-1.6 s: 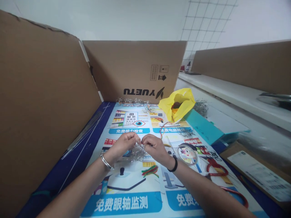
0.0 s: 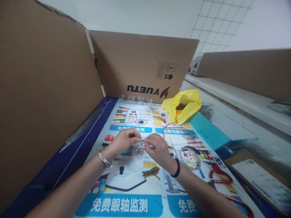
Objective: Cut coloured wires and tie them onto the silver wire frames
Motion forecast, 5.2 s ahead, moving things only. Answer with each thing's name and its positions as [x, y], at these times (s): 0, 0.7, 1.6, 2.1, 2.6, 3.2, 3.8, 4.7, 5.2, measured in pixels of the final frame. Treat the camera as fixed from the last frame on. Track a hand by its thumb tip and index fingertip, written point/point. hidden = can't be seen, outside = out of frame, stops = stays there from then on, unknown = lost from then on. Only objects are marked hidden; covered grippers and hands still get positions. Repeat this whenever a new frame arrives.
silver wire frame: [139, 150] [139, 152] [138, 155] [138, 156] [139, 156] [139, 157] stops
short red wire: [142, 140] hidden [141, 143] [140, 144] [140, 144] [140, 145] stops
left hand: [141, 140]/[140, 140] [138, 141]/[142, 144] [141, 143]/[139, 144] [143, 142]/[138, 142] [141, 144]/[138, 144] [139, 145]/[139, 145] [139, 146]/[139, 145] [139, 147]/[138, 146] [137, 147]/[140, 145]
right hand: [147, 142]/[143, 144] [143, 145]/[144, 147] [145, 142]/[143, 145] [143, 144]/[141, 146] [142, 143]/[142, 145] [140, 144]/[142, 145] [141, 144]/[143, 146] [139, 148]/[142, 148] [142, 147]/[143, 148]

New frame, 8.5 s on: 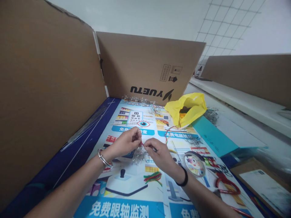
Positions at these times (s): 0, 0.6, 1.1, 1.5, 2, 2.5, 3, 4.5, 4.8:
silver wire frame: [140, 156] [140, 156] [142, 158] [149, 152] [149, 157] [149, 156] [150, 153] [154, 150] [151, 148]
short red wire: [142, 144] [143, 145] [143, 146] [150, 145] [150, 148] [148, 147] [149, 145] [152, 143] [150, 137]
left hand: [140, 142]/[140, 140] [139, 139]/[141, 139] [140, 140]/[142, 140] [146, 146]/[146, 145] [149, 145]/[145, 143] [150, 144]/[144, 143] [150, 145]/[143, 143] [146, 151]/[149, 151] [146, 149]/[146, 149]
right hand: [147, 147]/[145, 149] [148, 147]/[146, 150] [148, 149]/[146, 152] [155, 144]/[153, 145] [155, 144]/[151, 142] [150, 148]/[149, 151] [148, 147]/[148, 150] [152, 140]/[150, 139] [161, 140]/[160, 135]

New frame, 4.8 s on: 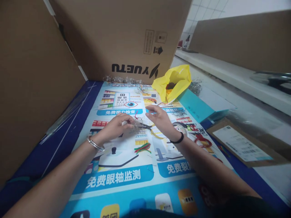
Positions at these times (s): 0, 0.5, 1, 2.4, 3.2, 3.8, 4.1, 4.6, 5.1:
short red wire: [136, 114] [134, 116] [135, 116] [137, 116] [136, 114] [135, 111] [133, 108] [133, 115] [136, 112]
short yellow wire: hidden hidden hidden [150, 148] [150, 147] [149, 134] [140, 126] [139, 128] hidden
left hand: [133, 125]/[133, 126] [132, 124]/[132, 124] [133, 124]/[133, 125] [134, 125]/[134, 125] [134, 125]/[134, 125] [131, 121]/[133, 122] [129, 119]/[132, 119] [129, 122]/[131, 122] [131, 121]/[133, 122]
right hand: [147, 115]/[145, 111] [146, 148]/[148, 150] [148, 146]/[148, 149] [151, 143]/[152, 147] [153, 151]/[143, 146] [153, 134]/[148, 137] [146, 127]/[142, 132] [146, 131]/[142, 132] [144, 134]/[142, 134]

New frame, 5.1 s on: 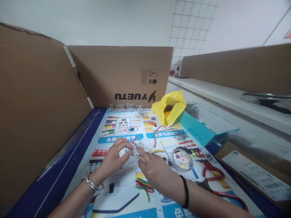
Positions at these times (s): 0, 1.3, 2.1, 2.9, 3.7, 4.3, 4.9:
silver wire frame: [137, 151] [135, 154] [135, 150] [135, 147] [136, 149] [133, 147] [132, 147]
short red wire: [135, 140] [135, 144] [130, 143] [131, 140] [130, 143] [126, 141] [127, 143]
short yellow wire: hidden hidden [135, 168] [134, 169] [138, 162] [141, 157] [140, 157]
right hand: [144, 165]/[142, 165] [145, 158]/[141, 163] [138, 167]/[134, 170] [139, 167]/[133, 169] [140, 166]/[135, 167] [145, 151]/[140, 152] [142, 159]/[137, 155]

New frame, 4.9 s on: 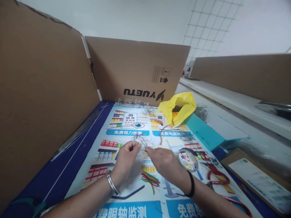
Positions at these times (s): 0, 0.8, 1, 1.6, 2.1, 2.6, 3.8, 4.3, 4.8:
silver wire frame: [141, 142] [143, 143] [142, 142] [141, 142] [142, 143] [144, 144] [146, 146] stops
short red wire: [137, 137] [139, 138] [139, 138] [139, 139] [140, 139] [142, 140] [146, 140] stops
short yellow wire: [149, 152] [147, 151] [145, 151] [145, 151] [145, 150] hidden [149, 152] [154, 144] [153, 146]
left hand: [142, 144]/[139, 150] [144, 147]/[142, 153] [144, 147]/[143, 153] [142, 148]/[142, 153] [144, 149]/[143, 153] [146, 150]/[145, 156] [145, 155]/[147, 153] [143, 150]/[144, 148] [143, 150]/[143, 149]
right hand: [151, 154]/[146, 149] [155, 151]/[149, 143] [153, 151]/[148, 145] [150, 153]/[145, 149] [150, 155]/[146, 149] [149, 156]/[146, 152] [151, 150]/[147, 152] [158, 143]/[154, 145] [156, 145]/[153, 147]

